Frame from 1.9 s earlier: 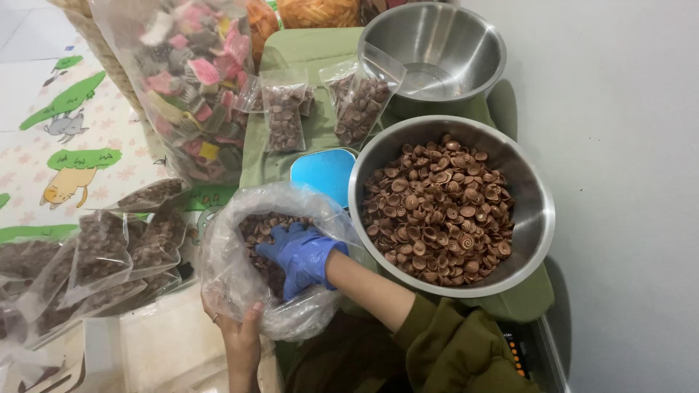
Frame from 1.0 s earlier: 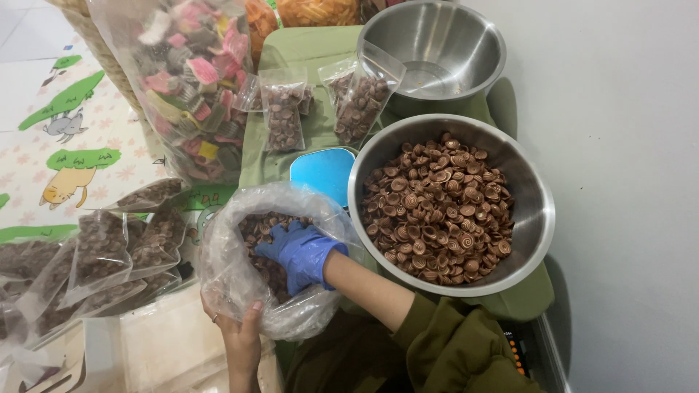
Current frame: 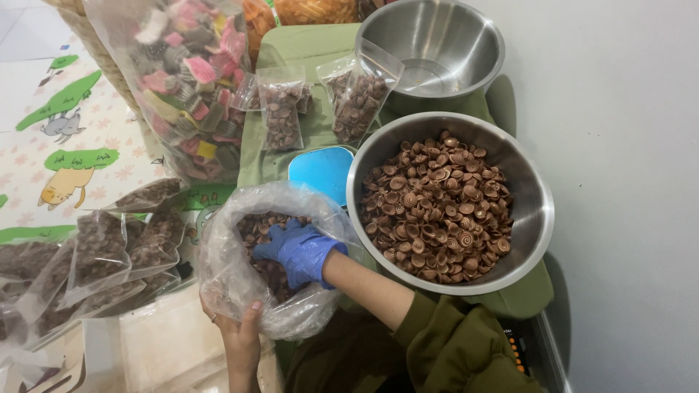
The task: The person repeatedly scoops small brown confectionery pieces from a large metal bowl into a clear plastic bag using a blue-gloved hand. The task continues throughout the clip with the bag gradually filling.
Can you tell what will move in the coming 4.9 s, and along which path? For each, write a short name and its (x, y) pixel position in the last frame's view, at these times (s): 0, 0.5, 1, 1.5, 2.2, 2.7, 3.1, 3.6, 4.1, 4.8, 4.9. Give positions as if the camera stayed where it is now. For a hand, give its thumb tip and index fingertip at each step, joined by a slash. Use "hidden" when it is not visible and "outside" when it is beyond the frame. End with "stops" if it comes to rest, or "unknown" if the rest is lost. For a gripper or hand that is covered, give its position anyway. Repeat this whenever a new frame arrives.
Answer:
handful of brown snack pieces: hidden hidden (265, 252) (265, 245) (275, 247) (400, 221) (438, 193) hidden hidden hidden hidden
right hand: (294, 285)/(258, 256) (292, 282)/(259, 260) (281, 262)/(264, 250) (271, 244)/(263, 252) (274, 250)/(261, 251) (386, 225)/(387, 222) (423, 204)/(420, 175) (411, 225)/(388, 165) (402, 180)/(394, 153) stops

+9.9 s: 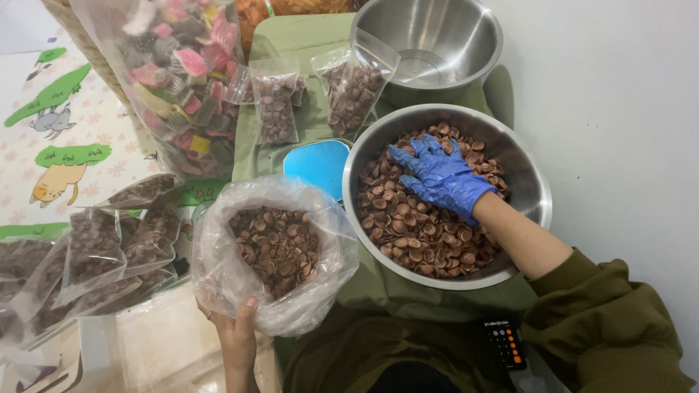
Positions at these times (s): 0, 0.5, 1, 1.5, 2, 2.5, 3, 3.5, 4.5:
right hand: (402, 177)/(391, 148) (402, 177)/(391, 148) (402, 177)/(392, 149) (402, 177)/(392, 149) (402, 177)/(390, 150) (403, 186)/(393, 150) (288, 269)/(266, 237) (247, 244)/(243, 239) (270, 265)/(251, 242)

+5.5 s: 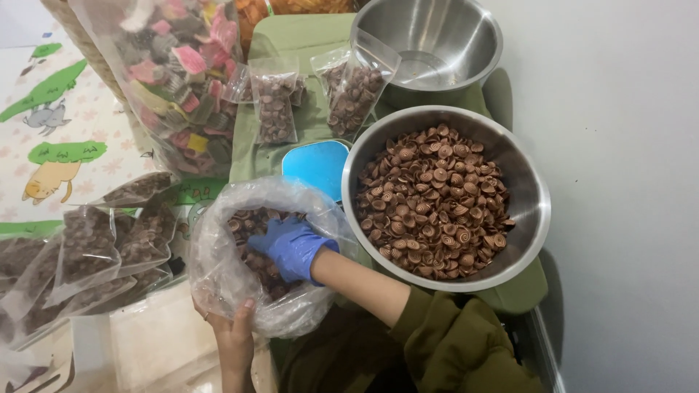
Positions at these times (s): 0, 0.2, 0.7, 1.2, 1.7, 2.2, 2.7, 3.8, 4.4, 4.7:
handful of brown snack pieces: hidden hidden (261, 260) (268, 247) (427, 179) hidden hidden hidden hidden hidden
right hand: (289, 265)/(258, 246) (284, 274)/(246, 253) (269, 268)/(262, 262) (281, 253)/(272, 256) (421, 185)/(414, 162) (290, 264)/(273, 239) (285, 246)/(296, 244) (265, 231)/(291, 242) (257, 223)/(286, 243) (253, 225)/(286, 244)

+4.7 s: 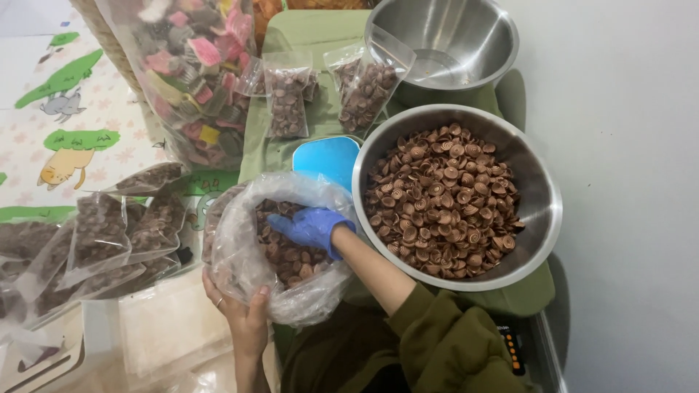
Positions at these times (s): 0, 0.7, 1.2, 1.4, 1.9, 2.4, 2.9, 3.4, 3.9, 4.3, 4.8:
handful of brown snack pieces: hidden (272, 249) (272, 236) (274, 235) (328, 200) (438, 174) hidden hidden hidden hidden hidden
right hand: (266, 216)/(296, 237) (277, 266)/(261, 240) (281, 250)/(264, 221) (274, 254)/(265, 223) (319, 223)/(304, 202) (422, 180)/(428, 160) (413, 178)/(420, 162) (340, 204)/(336, 198) (289, 232)/(281, 233) (273, 250)/(248, 230) (273, 267)/(238, 236)

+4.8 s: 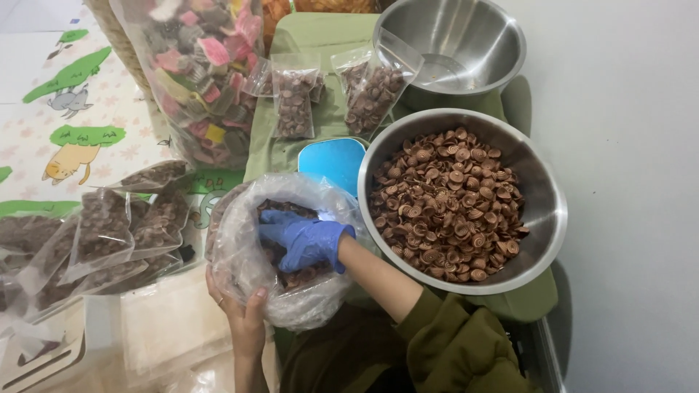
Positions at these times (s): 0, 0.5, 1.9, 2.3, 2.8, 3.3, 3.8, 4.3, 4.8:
handful of brown snack pieces: hidden hidden (274, 248) (278, 240) (323, 210) (416, 178) hidden hidden hidden
right hand: (278, 267)/(245, 234) (278, 274)/(248, 237) (282, 278)/(270, 253) (283, 252)/(281, 246) (320, 226)/(304, 217) (402, 187)/(410, 151) (307, 277)/(271, 251) (286, 293)/(249, 246) (286, 282)/(261, 248)

